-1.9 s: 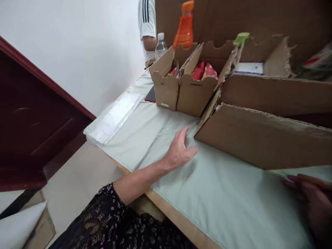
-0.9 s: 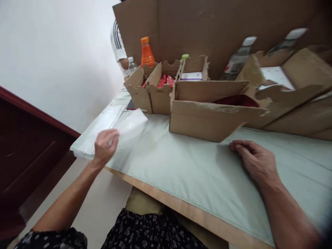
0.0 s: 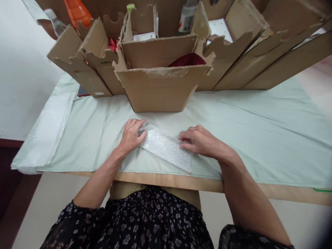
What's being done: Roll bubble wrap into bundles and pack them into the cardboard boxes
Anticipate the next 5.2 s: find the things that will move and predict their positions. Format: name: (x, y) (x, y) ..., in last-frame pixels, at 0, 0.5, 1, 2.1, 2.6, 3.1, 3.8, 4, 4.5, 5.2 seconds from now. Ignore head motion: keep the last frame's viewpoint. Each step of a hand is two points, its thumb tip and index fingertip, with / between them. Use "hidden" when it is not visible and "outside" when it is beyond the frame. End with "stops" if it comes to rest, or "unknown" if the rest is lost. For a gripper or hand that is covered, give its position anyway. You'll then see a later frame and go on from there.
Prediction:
short bubble wrap sheet: (165, 147) (161, 128) (155, 129) (161, 135) (162, 142) (161, 143) (167, 139) (167, 144) (168, 145) (165, 145)
left hand: (143, 131)/(146, 123) (134, 124)/(135, 124) (132, 124)/(130, 123) (143, 132)/(145, 127) (126, 152)/(140, 152) (147, 142)/(148, 131) (148, 143)/(151, 128) (143, 146)/(151, 136) (153, 147)/(159, 132) (160, 152)/(159, 130)
right hand: (181, 142)/(182, 144) (186, 125)/(181, 127) (179, 130)/(181, 133) (176, 128)/(175, 131) (192, 123)/(181, 130) (183, 127)/(184, 130) (187, 121)/(188, 123) (193, 120)/(193, 117) (167, 142)/(165, 128) (190, 124)/(193, 111)

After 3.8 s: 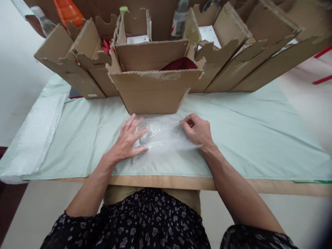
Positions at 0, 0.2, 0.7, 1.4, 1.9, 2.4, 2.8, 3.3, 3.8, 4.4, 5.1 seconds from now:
left hand: (144, 144)/(147, 130) (139, 148)/(146, 137) (149, 148)/(155, 134) (156, 153)/(154, 131) (156, 153)/(153, 131) (174, 143)/(171, 126) (148, 146)/(144, 129) (136, 151)/(133, 135) (143, 161)/(146, 144) (137, 145)/(139, 144) (134, 139)/(131, 134)
right hand: (182, 122)/(183, 124) (187, 121)/(187, 118) (163, 143)/(161, 129) (184, 125)/(187, 113) (173, 129)/(173, 117) (176, 127)/(176, 116) (175, 128)/(176, 117) (186, 134)/(182, 122) (187, 155)/(178, 152) (188, 140)/(187, 139) (180, 134)/(182, 128)

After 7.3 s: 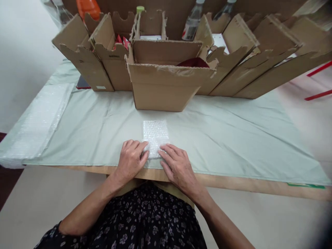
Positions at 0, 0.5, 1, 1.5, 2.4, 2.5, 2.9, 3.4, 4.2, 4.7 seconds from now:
short bubble wrap sheet: (156, 140) (157, 141) (160, 137) (157, 147) (167, 155) (167, 155) (191, 132) (221, 58) (167, 85) (175, 84)
left hand: (147, 150)/(148, 145) (146, 149)/(150, 145) (144, 146)/(142, 136) (157, 152)/(155, 147) (160, 163)/(165, 162) (159, 162)/(166, 158) (141, 81)/(142, 53) (139, 93)/(147, 89) (139, 96)/(146, 92) (130, 92)/(120, 63)
right hand: (164, 159)/(158, 153) (165, 149)/(162, 147) (163, 144)/(158, 140) (162, 156)/(163, 143) (172, 153)/(168, 146) (174, 152)/(174, 154) (203, 128)/(203, 130) (233, 54)/(232, 54) (180, 78)/(177, 83) (219, 62)/(214, 61)

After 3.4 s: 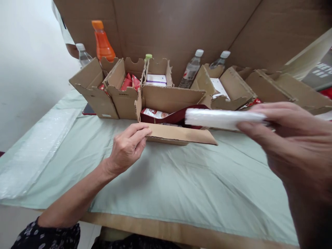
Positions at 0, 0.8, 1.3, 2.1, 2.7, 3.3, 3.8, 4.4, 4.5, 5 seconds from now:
short bubble wrap sheet: (226, 119) (172, 122) (179, 110) (192, 88) stops
cardboard box with dark red pouch: (174, 119) (170, 118) (172, 119) (170, 150) (193, 172) (178, 144) (185, 132) (183, 131) (184, 131) (193, 113)
left hand: (143, 135)/(151, 132) (143, 137)/(150, 134) (134, 133)/(127, 111) (138, 163)/(133, 156) (153, 193)/(147, 175) (166, 207)/(155, 177) (181, 201)/(180, 169) (178, 198)/(183, 171) (178, 199)/(184, 172) (186, 169)/(192, 148)
right hand: (238, 119)/(236, 116) (183, 118)/(179, 121) (223, 120)/(217, 115) (186, 168)/(187, 156) unknown

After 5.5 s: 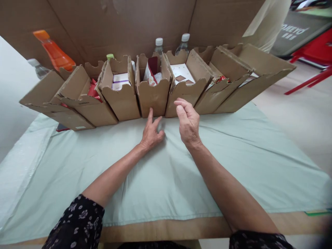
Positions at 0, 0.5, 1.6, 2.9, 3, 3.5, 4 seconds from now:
cardboard box with dark red pouch: (153, 86) (145, 81) stops
cardboard box with white and purple cartons: (119, 89) (119, 89) (119, 89) (158, 145) (165, 145) (158, 136) (151, 119)
left hand: (162, 131)/(163, 118) (153, 180)/(160, 168) (153, 181)/(157, 172) (119, 152)/(119, 137) (124, 157)/(126, 144) (122, 156)/(124, 147) (118, 147)/(118, 138)
right hand: (177, 105)/(172, 103) (167, 112)/(164, 108) (155, 96)/(153, 86) (208, 164)/(201, 151) (219, 167)/(224, 140) (176, 159)/(180, 153) (165, 141)/(168, 136)

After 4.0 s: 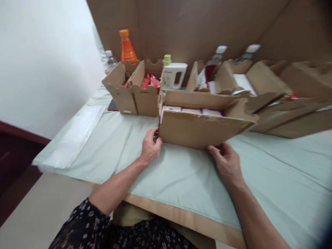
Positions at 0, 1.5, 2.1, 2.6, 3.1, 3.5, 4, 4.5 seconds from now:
long bubble wrap sheet: (75, 136) (110, 147) (184, 196) (197, 176) (187, 163) (174, 164) (172, 181) (176, 192)
left hand: (158, 137)/(160, 130) (112, 149)/(115, 149) (180, 201)/(183, 193) (171, 184)/(172, 186) (156, 164)/(154, 169) (152, 165)/(150, 170) (164, 195)/(168, 177) (160, 179)/(166, 178)
right hand: (208, 145)/(209, 142) (215, 150)/(213, 151) (206, 169)/(201, 166) (246, 161)/(244, 164) (239, 165)/(239, 168) (196, 172)/(191, 173) (193, 188)/(195, 193) (203, 200)/(208, 206)

